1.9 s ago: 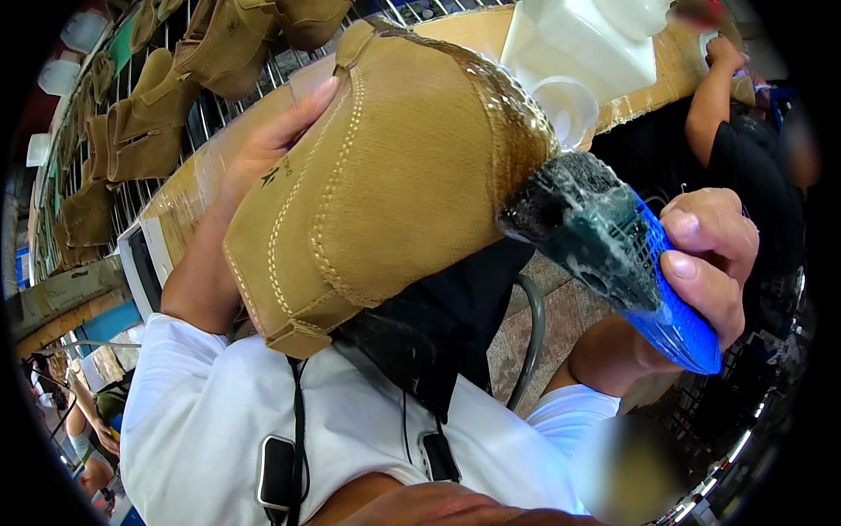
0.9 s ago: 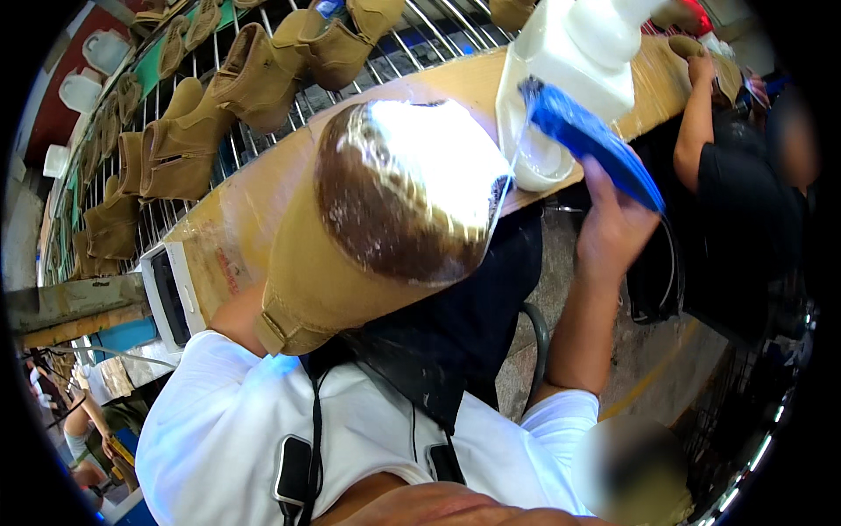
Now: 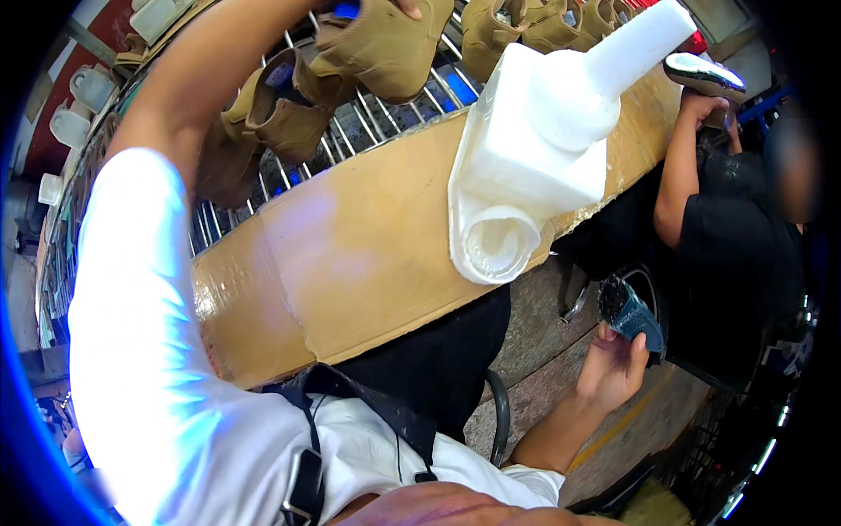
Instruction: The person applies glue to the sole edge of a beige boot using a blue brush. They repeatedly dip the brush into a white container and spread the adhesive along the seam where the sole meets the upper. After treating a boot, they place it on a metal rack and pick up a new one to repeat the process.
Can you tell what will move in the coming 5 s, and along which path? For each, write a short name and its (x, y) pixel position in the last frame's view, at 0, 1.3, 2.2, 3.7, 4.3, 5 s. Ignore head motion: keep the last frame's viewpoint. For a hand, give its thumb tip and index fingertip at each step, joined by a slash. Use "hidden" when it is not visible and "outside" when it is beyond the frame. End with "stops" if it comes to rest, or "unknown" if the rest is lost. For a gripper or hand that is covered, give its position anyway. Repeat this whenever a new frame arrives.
blue glue brush: (631, 313) (590, 282) (527, 245) (397, 270) (393, 322) (409, 317)
beige suede boot: (381, 42) (368, 73) hidden hidden hidden hidden
beige suede boot: (292, 108) (292, 108) (221, 161) (319, 354) (322, 359) (322, 360)
left hand: (424, 7)/(406, 6) (381, 46)/(361, 47) (206, 206)/(186, 155) (316, 339)/(311, 319) stops
right hand: (646, 339)/(641, 323) (610, 302)/(603, 282) (520, 259)/(527, 246) (403, 266)/(405, 263) (397, 332)/(399, 309) (409, 324)/(414, 297)

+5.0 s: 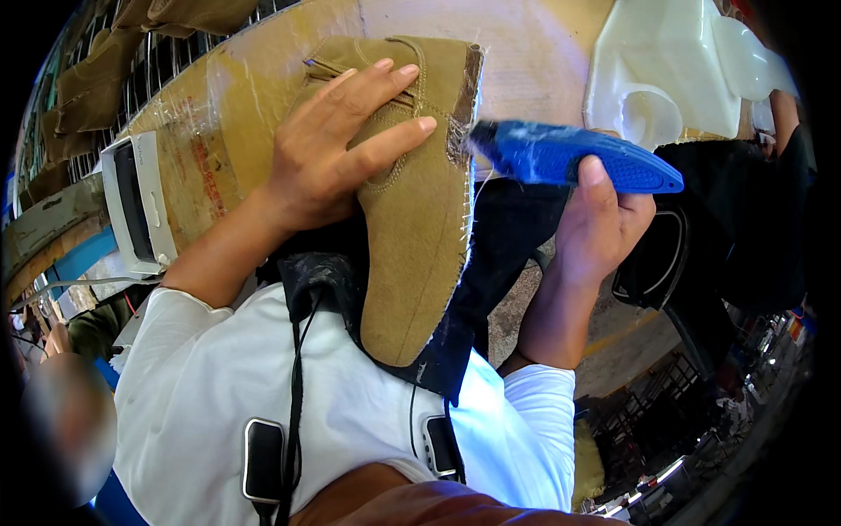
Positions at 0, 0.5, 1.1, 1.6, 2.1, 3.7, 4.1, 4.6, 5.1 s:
blue glue brush: (573, 155) (566, 315) (584, 373) (639, 249) (683, 325) (660, 137) (685, 189) (647, 265) (632, 288)
beige suede boot: (410, 191) (417, 193) (440, 201) (473, 198) (538, 183) (479, 162) (475, 163) (485, 169) (490, 186)
left hand: (395, 157)/(428, 119) (397, 152)/(438, 112) (397, 139)/(464, 103) (429, 132)/(476, 74) (461, 111)/(518, 44) (427, 238)/(488, 109) (418, 240)/(488, 101) (442, 238)/(504, 91) (482, 220)/(511, 91)
right hand: (579, 165)/(582, 134) (564, 358)/(569, 298) (591, 409)/(609, 351) (663, 304)/(650, 235) (697, 396)/(690, 325) (700, 158)/(687, 138) (709, 227)/(710, 182) (657, 322)/(653, 255) (632, 349)/(645, 280)

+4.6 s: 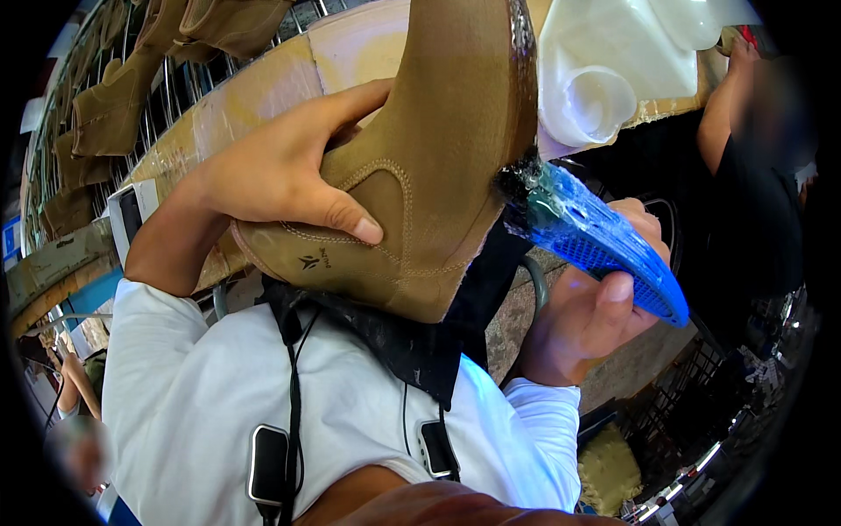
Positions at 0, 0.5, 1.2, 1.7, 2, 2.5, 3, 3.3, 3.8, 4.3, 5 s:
blue glue brush: (594, 239) (579, 265) (601, 248) (607, 131) (602, 158) (607, 201) (638, 256) (653, 249) (681, 265) (664, 208) (682, 179)
beige suede boot: (414, 178) (412, 190) (407, 181) (389, 158) (399, 156) (402, 163) (398, 167) (401, 165) (411, 174) (368, 164) outside
left hand: (380, 243)/(429, 105) (396, 219)/(433, 103) (409, 180)/(429, 102) (372, 101)/(399, 89) (391, 98)/(408, 88) (392, 93)/(413, 87) (352, 64)/(405, 78) (347, 59)/(406, 76) (376, 115)/(426, 122) (379, 134)/(423, 134) outside
right hand: (613, 295)/(604, 229) (586, 328)/(598, 256) (579, 272)/(610, 211) (616, 138)/(623, 126) (618, 159)/(619, 144) (624, 229)/(619, 187) (642, 291)/(662, 241) (667, 271)/(691, 240) (690, 309)/(730, 260) (719, 263)/(693, 178) (696, 204)/(693, 183)

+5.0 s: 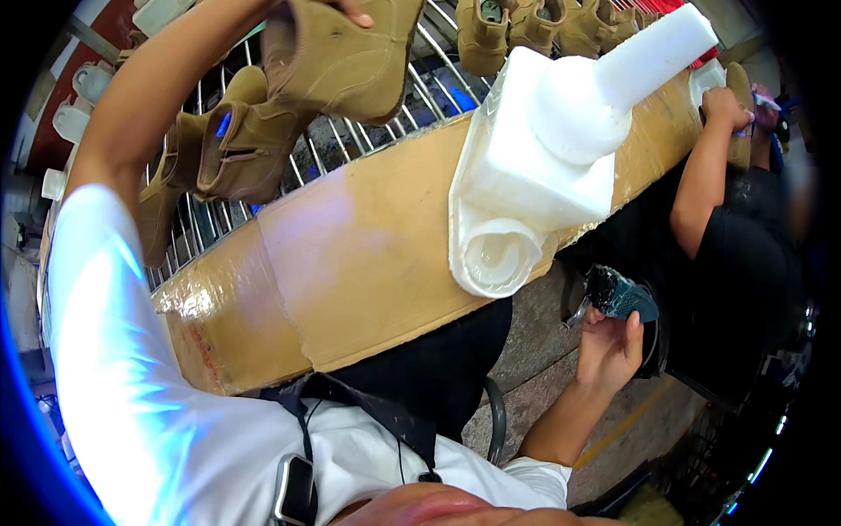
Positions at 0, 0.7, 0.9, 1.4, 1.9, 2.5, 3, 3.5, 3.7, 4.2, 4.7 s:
blue glue brush: (620, 295) (590, 284) (580, 275) (575, 291) (569, 281) (530, 251) (494, 254) (516, 260) (547, 253) (566, 271) (417, 266)
beige suede boot: (256, 147) (256, 147) (256, 147) (256, 147) (256, 147) (238, 125) (243, 184) (295, 219) (284, 263) (328, 356) (342, 354)
beige suede boot: (482, 37) (482, 37) (482, 37) (357, 45) (264, 77) hidden hidden hidden hidden hidden hidden
left hand: (359, 29)/(349, 36) (271, 17)/outside (203, 183)/(190, 137) (350, 88)/(317, 72) (279, 97)/(253, 61) (255, 127)/(217, 64) (262, 226)/(182, 161) (297, 299)/(291, 239) (295, 299)/(292, 245) (317, 330)/(308, 305) (324, 345)/(320, 330)
right hand: (638, 317)/(634, 294) (611, 304)/(602, 279) (603, 292)/(588, 280) (595, 312)/(580, 297) (558, 279)/(569, 275) (522, 252)/(542, 254) (485, 258)/(513, 253) (507, 270)/(515, 259) (531, 259)/(545, 247) (574, 264)/(571, 259) (427, 258)/(427, 260)

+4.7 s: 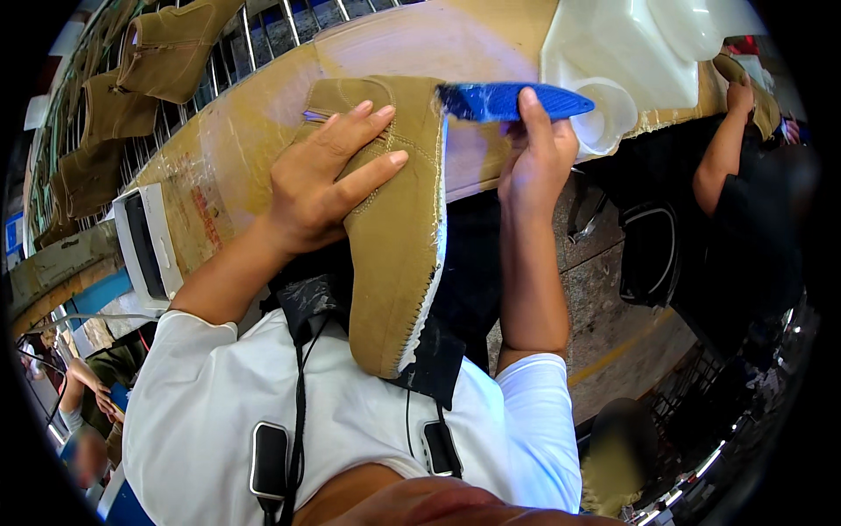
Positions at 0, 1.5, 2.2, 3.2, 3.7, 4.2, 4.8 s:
blue glue brush: (515, 101) (528, 188) (562, 196) (592, 256) (554, 293) (624, 306) (706, 283)
beige suede boot: (392, 210) (402, 216) (413, 216) (435, 212) (447, 202) (465, 204) (526, 142)
left hand: (386, 186)/(402, 153) (383, 182)/(407, 159) (386, 175)/(422, 144) (399, 176)/(437, 124) (400, 152)/(441, 97) (403, 144)/(455, 94) (439, 125)/(498, 37)
right hand: (532, 93)/(525, 98) (539, 197)/(538, 172) (574, 212)/(575, 179) (620, 296)/(612, 236) (535, 301)/(576, 310) (664, 358)/(639, 301) (705, 383)/(729, 290)

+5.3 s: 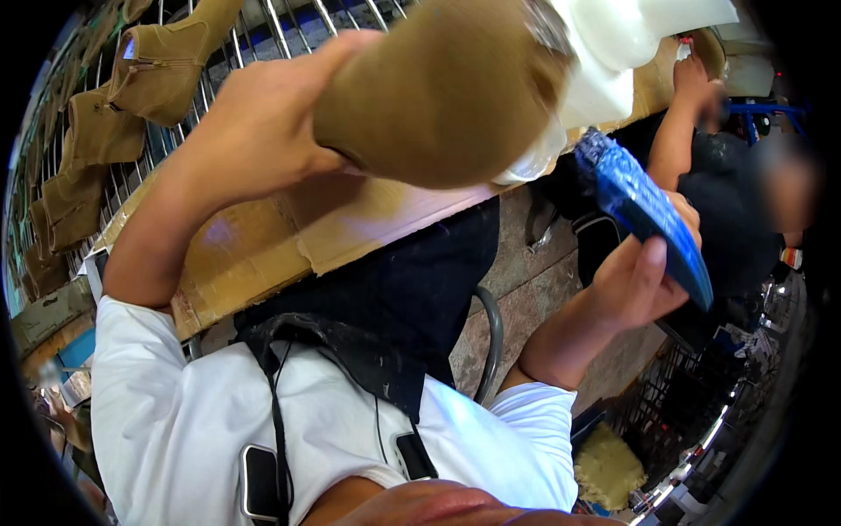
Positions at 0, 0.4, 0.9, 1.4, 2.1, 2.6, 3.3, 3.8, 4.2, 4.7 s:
blue glue brush: (644, 213) (537, 164) (526, 149) (545, 199) (512, 288) (480, 320) (503, 309) (598, 182) (564, 192) (489, 235)
beige suede boot: (440, 99) (301, 179) (353, 237) (355, 235) (352, 244) (347, 251) (350, 254) (335, 245) (321, 236) (323, 233)
left hand: (354, 159)/(374, 60) (278, 203)/(281, 91) (328, 307)/(349, 173) (323, 304)/(341, 164) (335, 293)/(356, 151) (327, 269)/(357, 151) (345, 263)/(362, 156) (319, 225)/(343, 148) (303, 191)/(329, 148) (309, 188)/(337, 149)
right hand: (653, 242)/(658, 199) (539, 166)/(544, 155) (576, 152)/(557, 138) (578, 222)/(581, 184) (521, 332)/(520, 278) (472, 360)/(503, 304) (484, 330)/(518, 279) (590, 179)/(596, 176) (553, 189)/(560, 183) (506, 255)/(507, 220)

